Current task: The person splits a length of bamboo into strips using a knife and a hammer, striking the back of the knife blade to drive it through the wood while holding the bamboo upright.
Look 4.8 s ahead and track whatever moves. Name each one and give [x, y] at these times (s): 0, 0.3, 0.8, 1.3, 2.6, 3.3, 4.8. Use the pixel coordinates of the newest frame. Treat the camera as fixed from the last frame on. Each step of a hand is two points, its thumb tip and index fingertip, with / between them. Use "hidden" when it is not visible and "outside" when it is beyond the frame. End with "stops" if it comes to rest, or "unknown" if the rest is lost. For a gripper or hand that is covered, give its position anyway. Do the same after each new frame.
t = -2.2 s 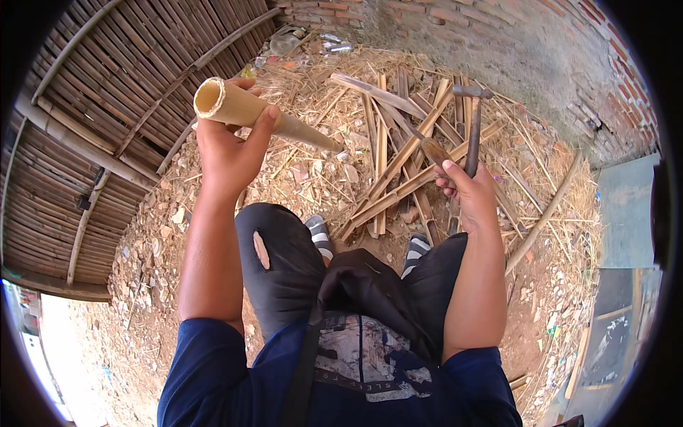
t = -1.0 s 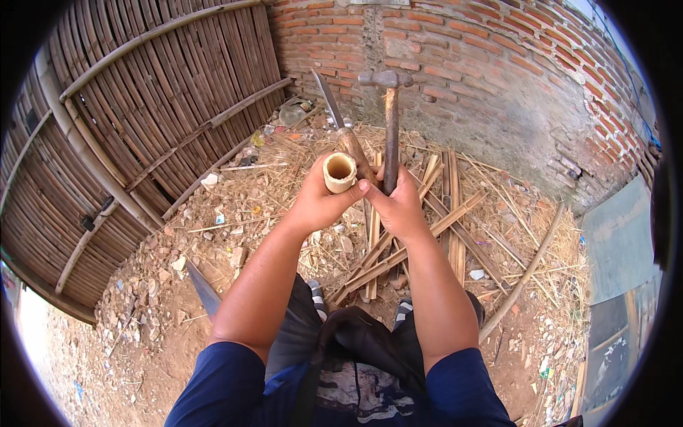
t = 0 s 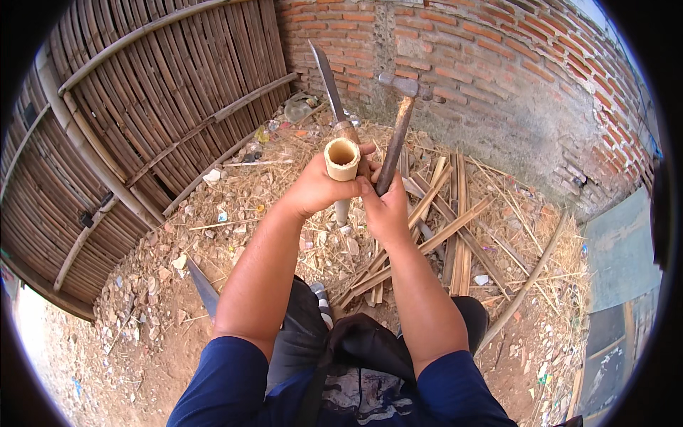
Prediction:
hollow bamboo pole: [341, 175] [344, 172] [350, 168] [342, 171] [346, 158] [336, 162] [319, 181]
long knife with wooden handle: [339, 114] [330, 106] [328, 112] [348, 112] [254, 145] [290, 146] [278, 152]
hammer with dark wooden handle: [398, 133] [387, 129] [422, 174] [381, 157] [378, 144] [366, 143] [451, 40]
left hand: [366, 188]/[371, 149] [366, 186]/[372, 154] [374, 178]/[380, 143] [337, 165]/[377, 146] [234, 218]/[222, 192] [269, 213]/[253, 173] [255, 218]/[237, 182]
right hand: [357, 182]/[368, 176] [358, 180]/[368, 170] [372, 197]/[385, 176] [335, 193]/[347, 177] [331, 173]/[360, 172] [322, 176]/[350, 174] [482, 89]/[480, 113]

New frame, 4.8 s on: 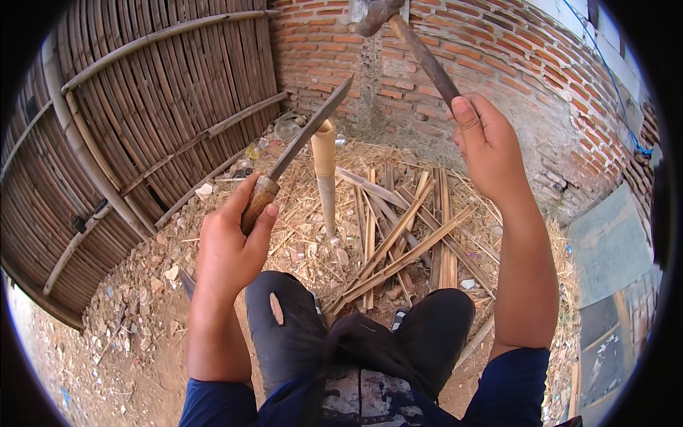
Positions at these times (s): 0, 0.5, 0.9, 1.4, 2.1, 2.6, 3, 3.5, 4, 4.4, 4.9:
hollow bamboo pole: [326, 176] [324, 180] [325, 183] [327, 186] [326, 187] [327, 190] [326, 191] [327, 190] [329, 191] [328, 189] [331, 182]
long knife with wooden handle: [292, 152] [294, 160] [297, 167] [300, 167] [297, 171] [297, 174] [297, 176] [295, 174] [299, 178] [296, 176] [299, 154]
hammer with dark wooden handle: [429, 64] [418, 64] [449, 63] [406, 113] [452, 74] [445, 87] [456, 84] [443, 101] [380, 149] [403, 131] [354, 153]
left hand: [272, 206]/[255, 176] [276, 216]/[261, 187] [278, 224]/[263, 193] [280, 224]/[266, 192] [276, 227]/[262, 194] [279, 231]/[263, 199] [277, 233]/[262, 201] [276, 229]/[262, 199] [280, 229]/[264, 196] [278, 230]/[262, 198] [277, 199]/[257, 193]
right hand: [452, 100]/[452, 119] [436, 110]/[436, 127] [465, 116]/[456, 133] [429, 149]/[436, 161] [460, 131]/[451, 142] [442, 144]/[442, 159] [452, 146]/[446, 158] [439, 155]/[436, 169] [405, 170]/[411, 182] [423, 163]/[425, 173] [387, 186]/[400, 196]

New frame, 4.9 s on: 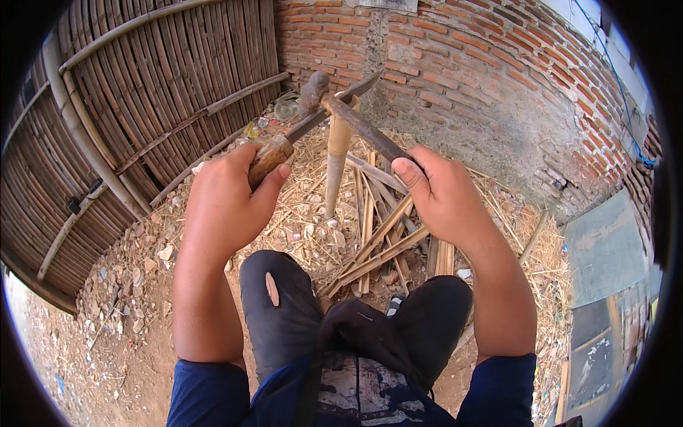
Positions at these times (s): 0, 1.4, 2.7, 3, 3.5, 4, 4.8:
hollow bamboo pole: [337, 156] [328, 150] stops
hammer with dark wooden handle: [363, 127] [363, 109] [393, 88] [448, 34] [435, 51] [407, 71] [453, 52]
left hand: [279, 172]/[258, 165] [284, 161]/[260, 168] [276, 168]/[257, 168] [275, 171]/[257, 171] [276, 172]/[258, 170] [265, 167]/[250, 163] [267, 161]/[249, 158]
right hand: [397, 163]/[408, 175] [397, 141]/[410, 154] [411, 116]/[428, 129] [450, 72]/[449, 96] [438, 92]/[440, 118] [433, 98]/[438, 123] [471, 85]/[463, 116]

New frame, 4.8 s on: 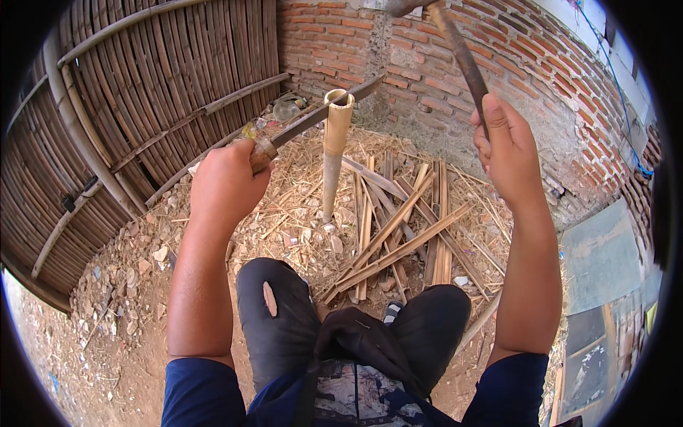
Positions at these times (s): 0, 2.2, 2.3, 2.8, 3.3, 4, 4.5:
hammer with dark wooden handle: [466, 62] [419, 86] [435, 75] [460, 67] [474, 64] [399, 116] [402, 114]
right hand: [484, 98]/[473, 128] [444, 114]/[449, 142] [458, 105]/[455, 136] [471, 102]/[461, 133] [477, 103]/[459, 130] [421, 134]/[431, 162] [426, 136]/[429, 158]

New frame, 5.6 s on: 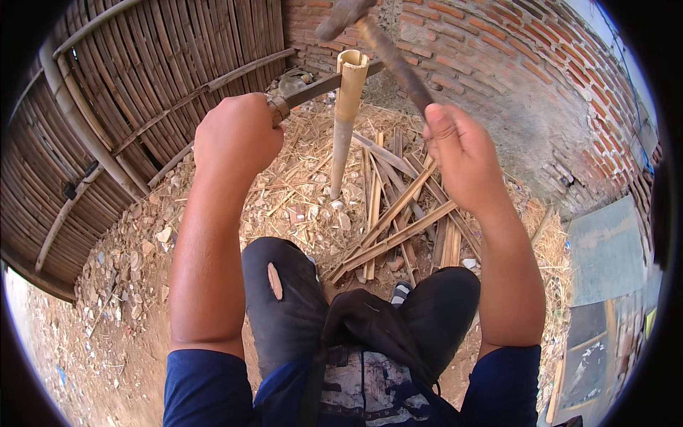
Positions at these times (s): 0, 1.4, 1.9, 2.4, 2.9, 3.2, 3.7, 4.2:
hollow bamboo pole: [344, 123] [347, 124] [350, 123] [353, 122] [355, 126] [356, 122] [348, 120] [359, 140]
long knife with wooden handle: [309, 92] [312, 100] [317, 100] [323, 97] [325, 105] [325, 98] [313, 93] [319, 120]
hammer with dark wooden handle: [396, 64] [365, 107] [371, 109] [431, 83] [430, 77] [436, 93] [508, 82] [519, 122]
left hand: [279, 131]/[255, 125] [303, 139]/[273, 131] [306, 138]/[277, 130] [306, 138]/[278, 130] [307, 141]/[282, 130] [307, 136]/[280, 124] [294, 133]/[264, 126] [290, 151]/[260, 140]
right hand: [433, 107]/[434, 135] [398, 137]/[408, 157] [406, 138]/[416, 159] [451, 112]/[457, 132] [458, 94]/[463, 120] [461, 114]/[466, 136] [514, 133]/[489, 142] [527, 170]/[512, 176]

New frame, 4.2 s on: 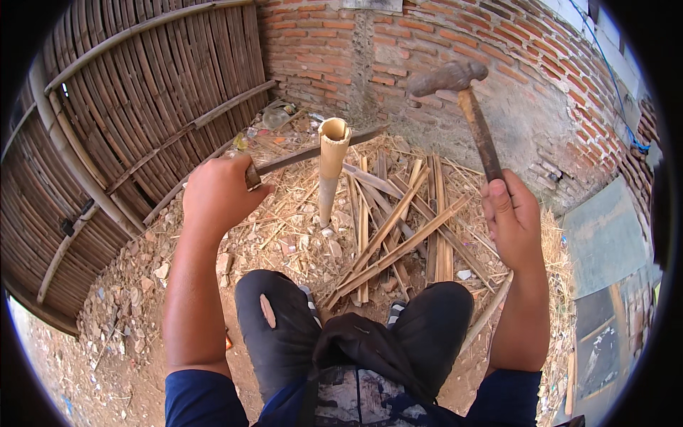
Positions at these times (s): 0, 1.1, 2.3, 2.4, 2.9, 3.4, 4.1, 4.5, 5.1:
hollow bamboo pole: [330, 174] [338, 186] [339, 178] [340, 176] [335, 177] [338, 174] [334, 172] [348, 166] [356, 164]
long knife with wooden handle: [291, 159] [307, 168] [309, 160] [311, 158] [308, 158] [313, 154] [306, 152] [325, 137] [331, 133]
hammer with dark wooden handle: [480, 135] [496, 145] [470, 141] [508, 142] [486, 148] [424, 169] [491, 123] [449, 157] [389, 163]
left hand: [267, 191]/[239, 182] [277, 193]/[252, 189] [280, 188]/[261, 181] [282, 188]/[260, 182] [283, 186]/[258, 179] [282, 185]/[259, 176] [285, 181]/[258, 174] [295, 165]/[277, 145] [314, 163]/[290, 150]
right hand: [491, 181]/[481, 189] [471, 198]/[471, 198] [467, 191]/[468, 199] [479, 190]/[475, 196] [456, 193]/[458, 200] [429, 194]/[441, 202] [465, 171]/[460, 180] [450, 190]/[441, 208] [414, 190]/[420, 199]

